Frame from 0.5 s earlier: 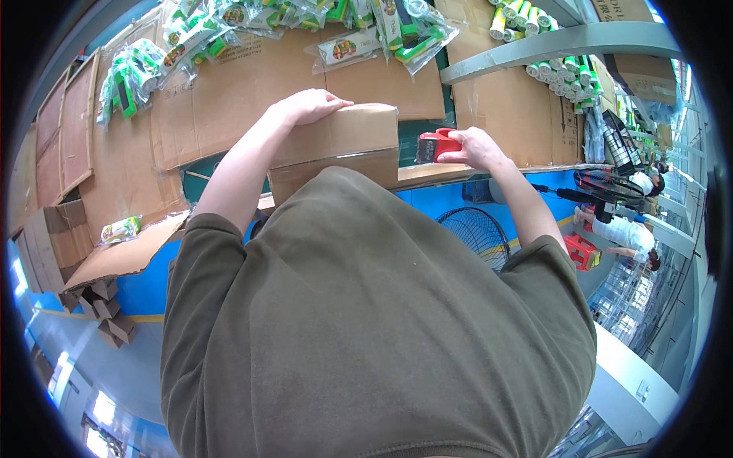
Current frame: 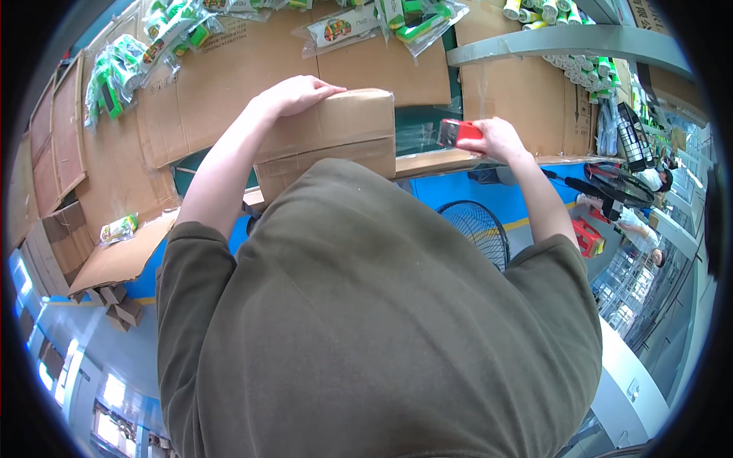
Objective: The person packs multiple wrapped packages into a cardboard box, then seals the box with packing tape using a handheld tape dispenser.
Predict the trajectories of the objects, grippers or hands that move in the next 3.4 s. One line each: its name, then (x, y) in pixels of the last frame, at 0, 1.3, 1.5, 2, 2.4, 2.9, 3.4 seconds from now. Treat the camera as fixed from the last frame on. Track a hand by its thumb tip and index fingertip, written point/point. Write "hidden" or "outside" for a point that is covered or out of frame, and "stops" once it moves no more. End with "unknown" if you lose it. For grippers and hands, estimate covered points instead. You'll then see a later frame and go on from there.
brown cardboard box: (330, 135) (338, 144) (340, 144) (336, 140) (328, 138) (312, 137) (325, 136)
red handheld tape dispenser: (462, 135) (449, 105) (427, 90) stops
left hand: (336, 91)/(343, 92) (336, 133)/(350, 96) (335, 134)/(349, 96) (332, 135)/(346, 97) (328, 129)/(339, 93) (320, 89)/(319, 82) (271, 125)/(245, 100)
right hand: (458, 145)/(472, 136) (436, 118)/(447, 118) (414, 103)/(425, 103) (397, 122)/(420, 108) (381, 97)/(366, 92) (342, 106)/(353, 89) (396, 100)/(372, 95)

